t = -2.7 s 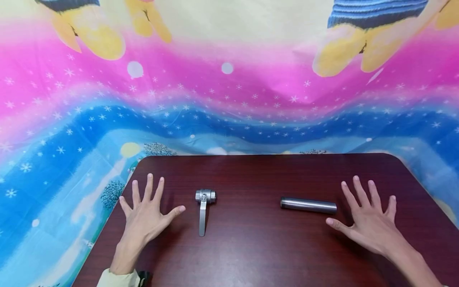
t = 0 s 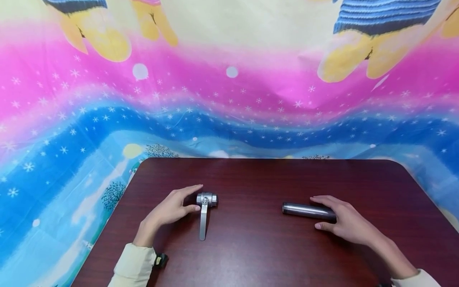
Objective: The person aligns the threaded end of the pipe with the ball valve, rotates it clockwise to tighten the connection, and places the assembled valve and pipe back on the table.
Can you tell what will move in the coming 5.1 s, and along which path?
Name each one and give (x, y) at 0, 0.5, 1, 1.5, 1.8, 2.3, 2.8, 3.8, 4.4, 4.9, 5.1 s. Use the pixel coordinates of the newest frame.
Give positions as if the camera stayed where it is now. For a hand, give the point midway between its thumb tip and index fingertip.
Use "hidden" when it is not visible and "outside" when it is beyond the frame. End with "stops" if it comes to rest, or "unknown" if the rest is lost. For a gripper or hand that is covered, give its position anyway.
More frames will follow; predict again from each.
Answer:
steel ball valve with lever handle: (206, 203) (206, 203) (206, 204) (206, 204) (206, 205) (208, 200) (210, 195) (222, 192) (226, 190) (229, 188) (228, 186)
threaded steel pipe: (310, 211) (310, 211) (309, 210) (309, 211) (309, 210) (308, 205) (297, 196) (276, 189) (270, 187) stops
left hand: (203, 197) (205, 198) (207, 199) (208, 198) (208, 199) (211, 195) (213, 190) (225, 185) (229, 184) stops
right hand: (316, 212) (314, 215) (314, 213) (313, 214) (313, 214) (314, 207) (303, 197) (283, 189) (277, 187) stops

